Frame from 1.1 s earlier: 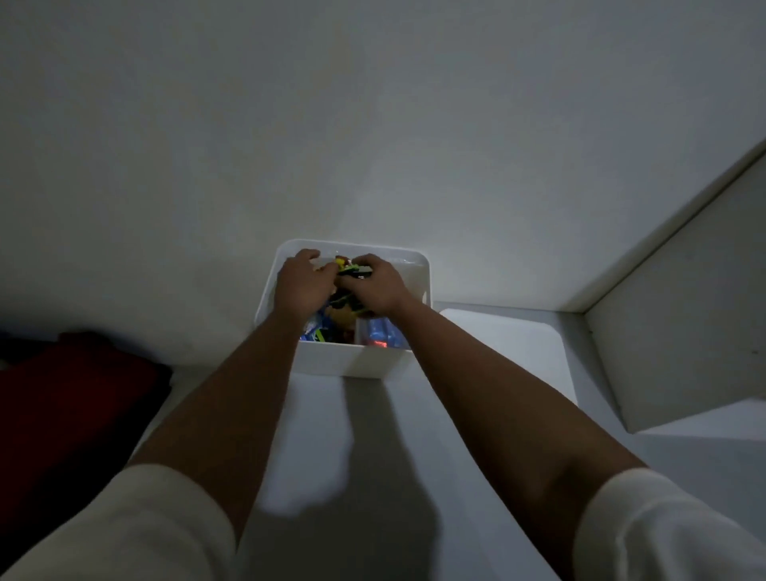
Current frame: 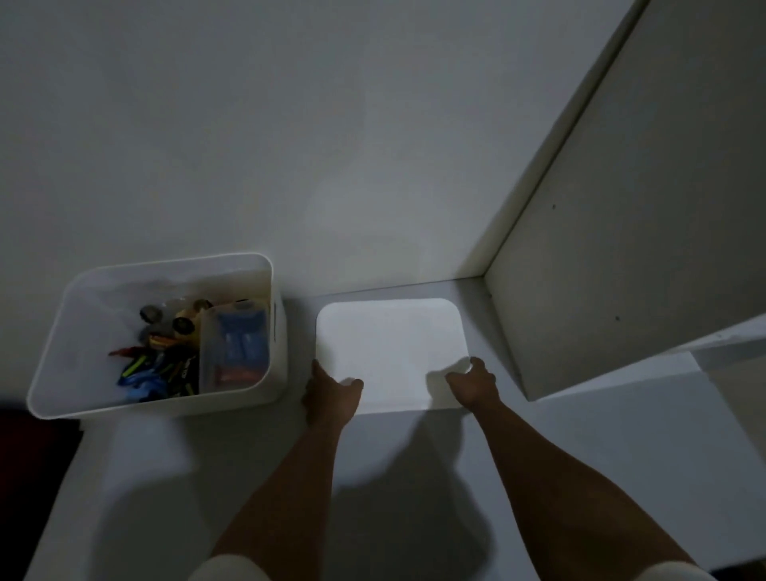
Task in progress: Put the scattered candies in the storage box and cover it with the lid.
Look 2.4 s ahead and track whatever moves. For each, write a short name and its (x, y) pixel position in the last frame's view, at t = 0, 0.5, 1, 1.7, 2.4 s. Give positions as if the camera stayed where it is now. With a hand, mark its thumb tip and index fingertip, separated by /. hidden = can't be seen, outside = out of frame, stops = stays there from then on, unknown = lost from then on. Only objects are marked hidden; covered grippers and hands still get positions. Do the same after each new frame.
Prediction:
white rectangular lid: (393, 355) (419, 367) (241, 331) (119, 339) (131, 338)
left hand: (361, 382)/(314, 366) (348, 377)/(350, 371) (158, 318)/(160, 300) (36, 367)/(48, 349) (45, 360)/(39, 325)
right hand: (446, 375)/(471, 362) (500, 395)/(501, 393) (389, 343)/(382, 337) (264, 349)/(265, 330) (260, 324)/(280, 294)

